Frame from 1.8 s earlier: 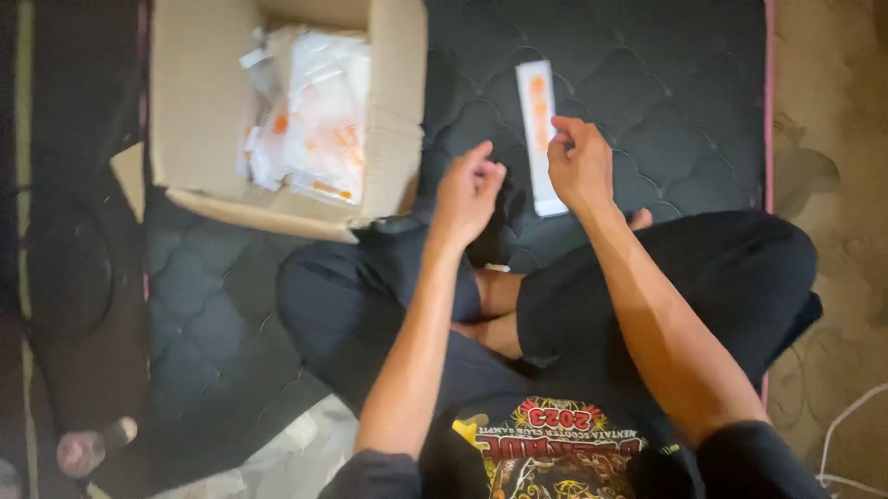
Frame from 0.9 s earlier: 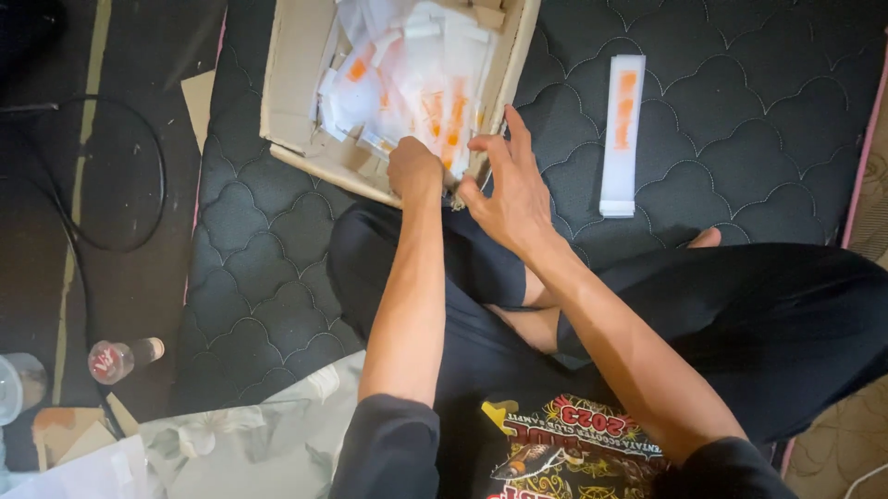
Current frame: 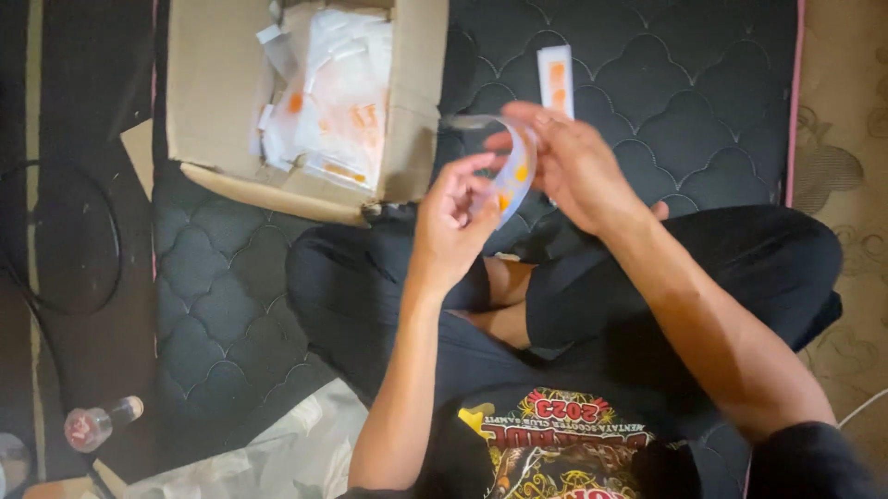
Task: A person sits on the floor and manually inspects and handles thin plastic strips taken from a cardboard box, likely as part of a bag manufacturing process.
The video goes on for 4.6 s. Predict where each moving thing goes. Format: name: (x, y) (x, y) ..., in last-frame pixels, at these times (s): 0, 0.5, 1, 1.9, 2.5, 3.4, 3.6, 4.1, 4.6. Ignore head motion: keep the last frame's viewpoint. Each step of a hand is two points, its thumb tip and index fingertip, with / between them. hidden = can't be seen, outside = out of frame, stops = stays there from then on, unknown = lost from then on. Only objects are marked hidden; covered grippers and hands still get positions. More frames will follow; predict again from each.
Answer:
translucent plastic strip with orange print: (524, 141) (536, 140) (545, 160) (571, 132) (549, 126) (537, 138) (540, 137) (529, 174) (551, 147)
left hand: (498, 202)/(492, 159) (470, 196)/(477, 177) (494, 157)/(514, 161) (485, 181)/(489, 198) (447, 162)/(458, 163) (441, 185)/(449, 185) (441, 187)/(451, 188) (537, 169)/(536, 165) (497, 209)/(500, 213)
right hand: (536, 119)/(503, 113) (592, 95)/(603, 66) (567, 120)/(588, 113) (635, 80)/(635, 81) (631, 90)/(598, 99) (597, 105)/(570, 109) (595, 105)/(583, 104) (544, 144)/(536, 155) (593, 100)/(594, 125)

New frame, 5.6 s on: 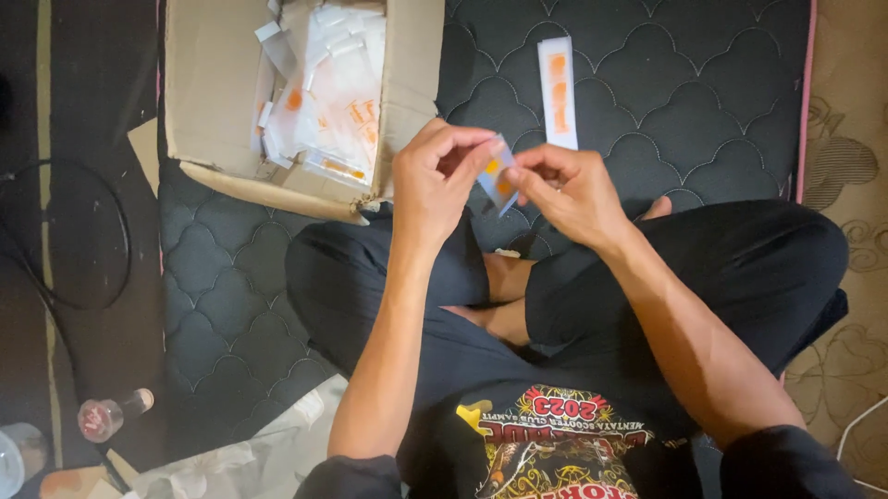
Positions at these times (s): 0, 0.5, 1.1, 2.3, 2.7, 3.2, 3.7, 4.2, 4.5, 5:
translucent plastic strip with orange print: (502, 191) (516, 199) (489, 174) (497, 207) (523, 188) (536, 153) (541, 152) (523, 165) (524, 142) (527, 186)
left hand: (501, 141)/(499, 130) (503, 148)/(510, 140) (452, 96)/(463, 87) (507, 150)/(508, 190) (520, 180)/(529, 203) (477, 186)/(491, 198) (478, 183)/(489, 194) (459, 196)/(471, 209) (458, 196)/(473, 186) (520, 173)/(516, 153)
right hand: (511, 175)/(504, 168) (521, 161)/(517, 160) (499, 184)/(496, 201) (519, 155)/(515, 139) (582, 109)/(572, 109) (626, 78)/(617, 106) (514, 149)/(511, 158) (590, 102)/(576, 101) (610, 94)/(582, 116) (532, 163)/(537, 145)

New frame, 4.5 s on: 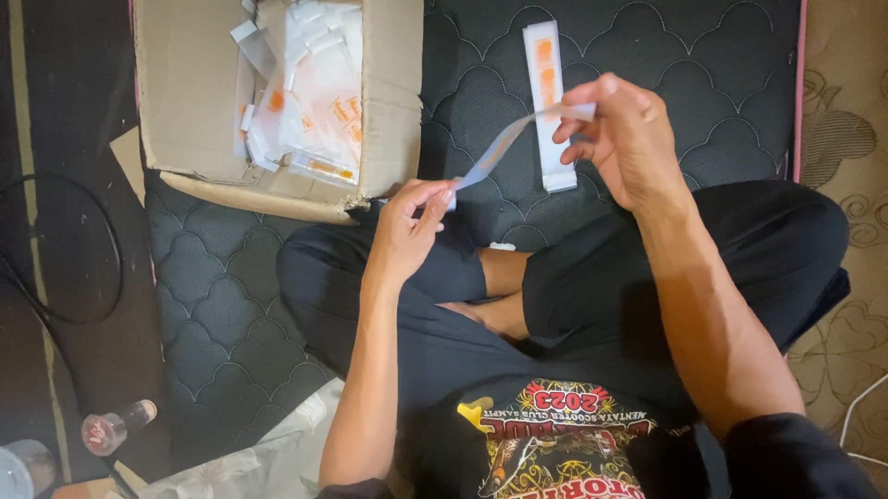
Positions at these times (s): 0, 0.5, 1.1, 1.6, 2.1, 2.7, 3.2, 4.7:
translucent plastic strip with orange print: (509, 134) (514, 180) (519, 176) (524, 142) (527, 127) (506, 133) (520, 145) (553, 93)
left hand: (445, 194)/(460, 182) (506, 167)/(502, 147) (512, 172)/(521, 180) (441, 177)/(458, 196) (433, 155)/(448, 159) (423, 176)/(434, 178) (493, 180)/(493, 150) (523, 196)/(531, 195)
right hand: (595, 81)/(567, 105) (518, 156)/(522, 138) (561, 102)/(561, 106) (618, 61)/(610, 65) (510, 159)/(508, 155) (587, 87)/(564, 82) (542, 115)/(533, 124) (568, 64)/(575, 44)

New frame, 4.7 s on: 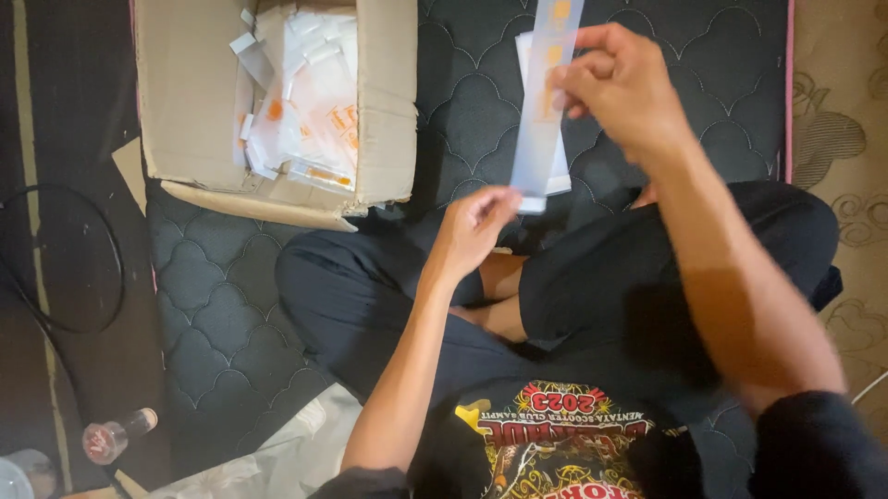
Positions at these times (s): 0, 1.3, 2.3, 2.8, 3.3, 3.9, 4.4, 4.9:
stack of white plastic strips with orange print: (544, 112) (545, 108) (504, 165) (477, 143) (534, 137) (547, 109) (546, 124) (545, 127)
left hand: (516, 201)/(524, 199) (544, 141)/(519, 113) (447, 83)/(432, 53) (382, 91)/(385, 78) (457, 135)/(456, 126) (472, 114)/(438, 107) (525, 130)/(501, 116) (534, 131)/(513, 117)
right hand: (556, 72)/(563, 52) (571, 92)/(559, 82) (499, 151)/(493, 150) (513, 136)/(503, 158) (567, 122)/(569, 127) (589, 124)/(584, 135) (566, 109)/(564, 105) (572, 109)/(557, 107)

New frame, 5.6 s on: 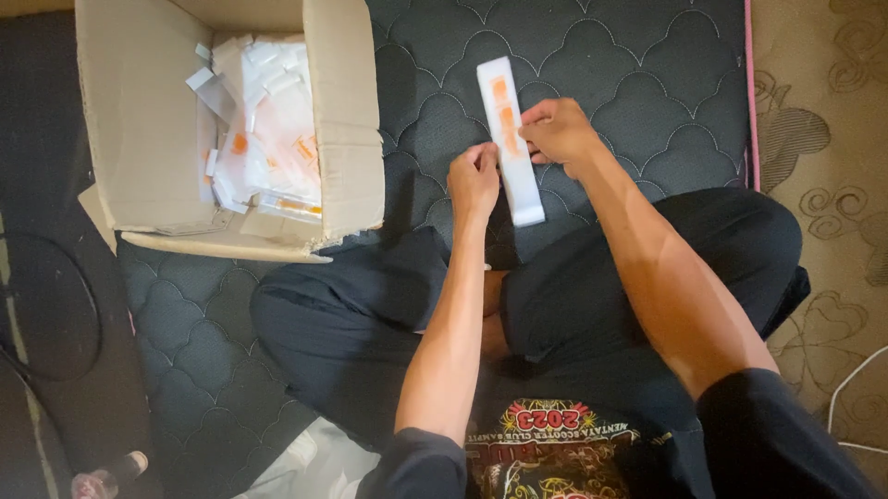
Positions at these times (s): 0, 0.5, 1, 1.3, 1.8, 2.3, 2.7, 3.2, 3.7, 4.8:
translucent plastic strip with orange print: hidden hidden hidden hidden hidden hidden (302, 141) (419, 128) (471, 152) (487, 139)
left hand: (490, 145)/(491, 144) (498, 150)/(497, 134) (513, 155)/(511, 140) (469, 142)/(469, 127) (263, 147)/(277, 131) (344, 202)/(323, 199) (291, 179)/(296, 174) (402, 194)/(408, 190) (438, 211)/(446, 203) (430, 201)/(435, 188)
right hand: (522, 130)/(521, 125) (531, 130)/(525, 123) (548, 123)/(532, 121) (543, 105)/(528, 97) (301, 203)/(312, 189) (348, 218)/(351, 203) (304, 210)/(297, 163) (464, 135)/(439, 139) (490, 132)/(508, 103) (512, 115)/(524, 108)

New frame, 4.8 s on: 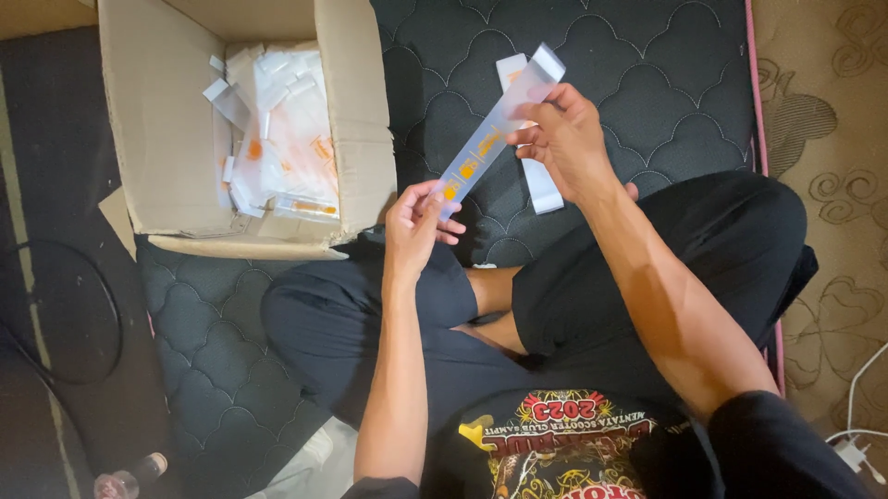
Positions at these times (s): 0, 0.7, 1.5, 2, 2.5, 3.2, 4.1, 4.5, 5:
translucent plastic strip with orange print: (495, 133) (487, 136) (497, 154) (488, 149) (500, 152) (501, 155) (498, 139) (493, 131) (521, 148)
left hand: (441, 196)/(445, 184) (430, 195)/(427, 174) (429, 200)/(424, 198) (434, 202)/(436, 201) (492, 138)/(498, 133) (482, 169)/(479, 189) (412, 179)/(427, 173) (423, 185)/(430, 169) (462, 180)/(459, 152)
right hand: (519, 108)/(531, 101) (550, 87)/(547, 85) (563, 76)/(549, 68) (547, 108)/(576, 63) (510, 127)/(513, 87) (536, 93)/(532, 100) (561, 76)/(553, 86) (560, 74)/(553, 69) (557, 102)/(529, 81)

